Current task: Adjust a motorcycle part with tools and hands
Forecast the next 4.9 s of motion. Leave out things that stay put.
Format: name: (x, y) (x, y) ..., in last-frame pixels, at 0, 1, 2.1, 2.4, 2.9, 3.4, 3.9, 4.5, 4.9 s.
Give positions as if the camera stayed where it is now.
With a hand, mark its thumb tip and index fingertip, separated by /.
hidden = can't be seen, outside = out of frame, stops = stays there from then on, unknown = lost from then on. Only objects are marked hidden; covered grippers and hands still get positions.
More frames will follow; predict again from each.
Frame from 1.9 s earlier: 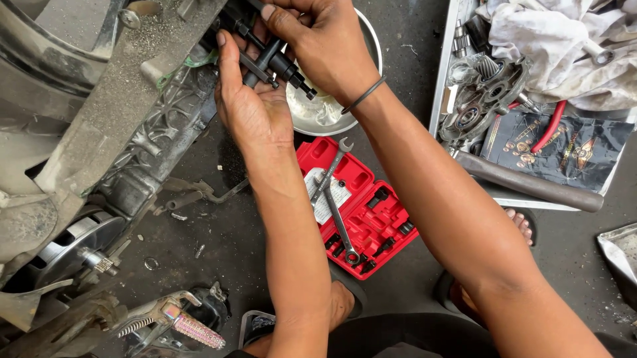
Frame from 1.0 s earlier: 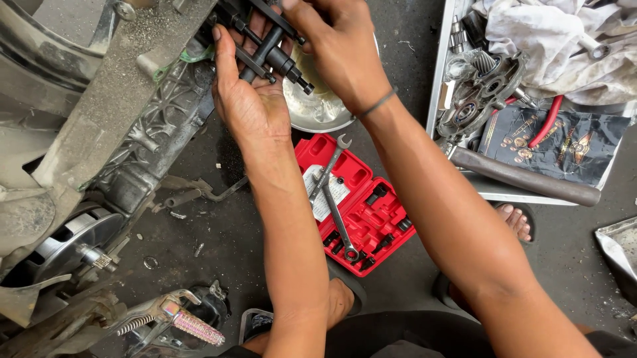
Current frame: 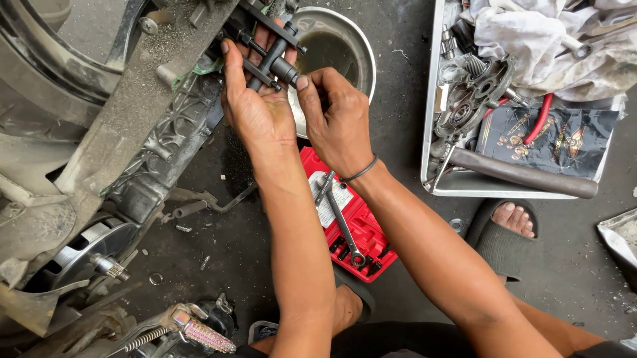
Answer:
black bearing puller: (272, 58) (272, 60) (270, 61) (270, 62) (272, 61) (183, 107) stops
left hand: (226, 46)/(242, 32) (225, 47)/(244, 37) (224, 46)/(245, 39) (227, 45)/(251, 31) (240, 43)/(255, 35) (243, 132)/(250, 109) (304, 191)/(297, 196) (396, 198)/(386, 188) (400, 188)/(392, 186)
right hand: (300, 80)/(307, 95) (300, 83)/(305, 100) (297, 85)/(302, 100) (296, 85)/(302, 100) (297, 85)/(302, 100) (369, 66)/(368, 99) (444, 139)/(467, 138) (441, 204)/(445, 171) (402, 194)/(412, 190)

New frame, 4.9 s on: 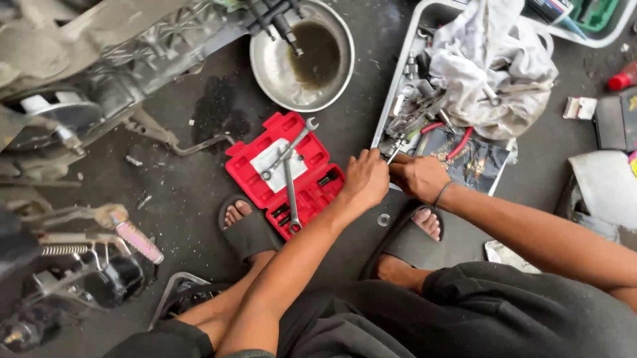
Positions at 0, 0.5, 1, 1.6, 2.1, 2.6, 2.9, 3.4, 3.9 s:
silver ratcheting combination wrench: (290, 149) (290, 149) (290, 138) (279, 139) (289, 122) (302, 141) (340, 142) (310, 125) (287, 135)
dark L-shaped hex key: hidden hidden hidden (347, 125) (350, 109) (356, 108) (355, 104) (351, 96) (320, 114)
left hand: (386, 174)/(380, 172) (387, 180)/(393, 175) (289, 137)/(289, 139) (282, 142)/(276, 139) (278, 124)/(277, 119) (294, 154)/(285, 148) (343, 155)/(348, 155) (302, 141)/(298, 150) (271, 145)/(270, 150)
right hand: (389, 178)/(398, 177) (410, 199)/(403, 196) (371, 117)/(375, 116) (339, 125)/(342, 138) (339, 133)/(342, 127) (341, 121)/(340, 112) (341, 116)/(341, 111) (342, 106)/(344, 103) (314, 131)/(317, 119)

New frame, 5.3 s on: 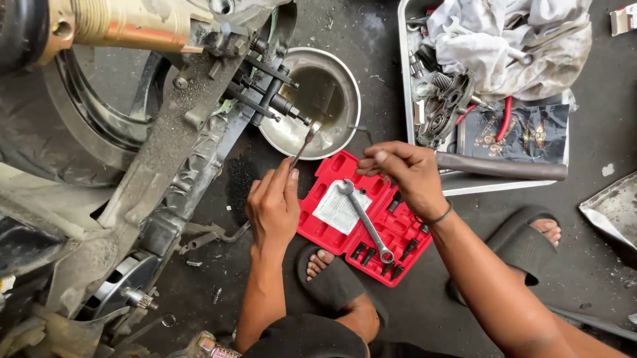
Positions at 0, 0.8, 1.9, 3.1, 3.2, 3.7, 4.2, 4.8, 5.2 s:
silver ratcheting combination wrench: (300, 152) (291, 147) (287, 146) (289, 147) (291, 146) (286, 146) (271, 168) (268, 174) (284, 158)
dark L-shaped hex key: (367, 136) (364, 162) (351, 151) (351, 152) (350, 152) (351, 154) stops
left hand: (294, 172)/(294, 159) (287, 164)/(285, 152) (283, 163)/(282, 149) (284, 164)/(282, 151) (284, 162)/(285, 149) (280, 161)/(280, 152) (265, 196)/(256, 174) (255, 194)/(256, 191) (277, 175)/(279, 163)
right hand: (379, 157)/(366, 151) (354, 166)/(351, 154) (363, 159)/(349, 143) (357, 155)/(348, 143) stops

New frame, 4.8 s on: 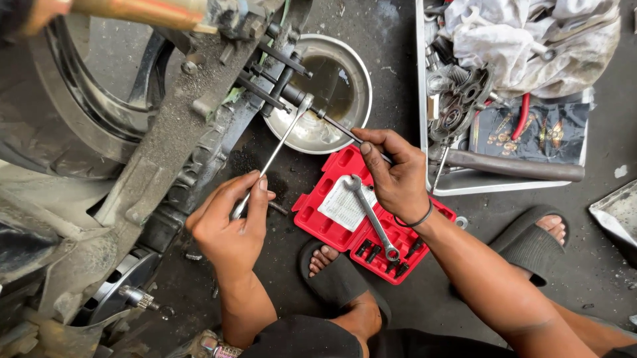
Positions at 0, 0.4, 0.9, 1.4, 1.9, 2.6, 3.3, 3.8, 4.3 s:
silver ratcheting combination wrench: (273, 156) (288, 141) (271, 159) (288, 133) (265, 161) (274, 152) (272, 158) (274, 159) (287, 137)
dark L-shaped hex key: (358, 140) (357, 141) (358, 140) (355, 139) (356, 142) (357, 141) (357, 142) (358, 145) (365, 151)
left hand: (258, 176)/(260, 174) (281, 159)/(283, 146) (261, 189)/(259, 173) (280, 155)/(285, 148) (251, 187)/(245, 174) (268, 179)/(261, 167) (265, 177)/(260, 168) (265, 184)/(261, 171) (283, 159)/(282, 159)
right hand: (363, 138)/(354, 126) (362, 138)/(354, 126) (363, 139)/(355, 128) (368, 146)/(360, 135) (369, 147)/(362, 136) (366, 147)/(357, 136) (365, 145)/(356, 133) (363, 146)/(354, 134) (359, 147)/(352, 139)

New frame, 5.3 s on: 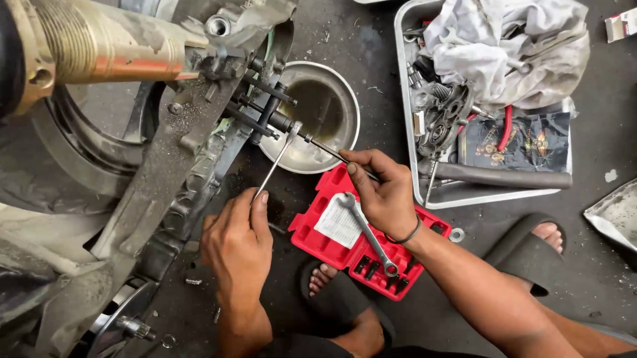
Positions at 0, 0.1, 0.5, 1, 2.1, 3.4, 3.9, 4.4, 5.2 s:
silver ratcheting combination wrench: (274, 168) (276, 166) (278, 161) (271, 168) (268, 165) (274, 152) (272, 143) stops
dark L-shaped hex key: (348, 163) (347, 166) (344, 162) (345, 161) (340, 158) (339, 157) (355, 200) (312, 183) (307, 171)
left hand: (263, 196)/(259, 193) (270, 188)/(271, 186) (274, 178)/(276, 178) (262, 195)/(255, 191) (265, 185)/(258, 189) (270, 167)/(270, 178) (267, 160)/(268, 168) stops
right hand: (351, 162)/(342, 151) (350, 164)/(341, 153) (348, 161)/(339, 151) (349, 165)/(343, 156) (347, 160)/(338, 151) (347, 163)/(340, 153) (354, 220)/(330, 190) (314, 161)/(308, 155) (318, 136)/(308, 143)

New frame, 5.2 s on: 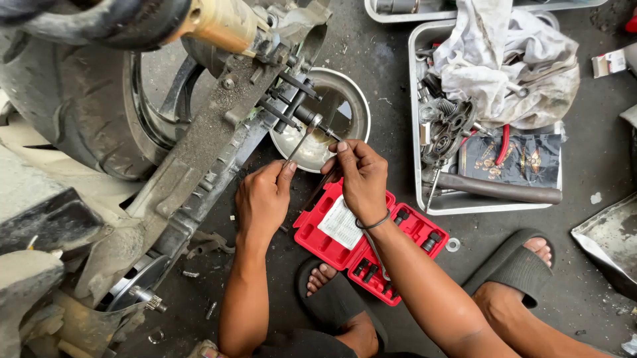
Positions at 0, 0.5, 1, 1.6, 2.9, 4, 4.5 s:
silver ratcheting combination wrench: (298, 146) (309, 151) (305, 158) (308, 148) stops
dark L-shaped hex key: (327, 176) (328, 189) (322, 195) (315, 203) (315, 211) (318, 205) (320, 207)
left hand: (291, 163)/(290, 174) (303, 170)/(297, 183) (296, 168)/(296, 188) (298, 162)/(294, 194) (297, 167)/(295, 196) (299, 159)/(299, 186) (300, 155)/(306, 175)
right hand: (342, 143)/(331, 149) (352, 142)/(339, 152) (342, 135)/(334, 146) (341, 130)/(334, 160) (344, 130)/(338, 161) stops

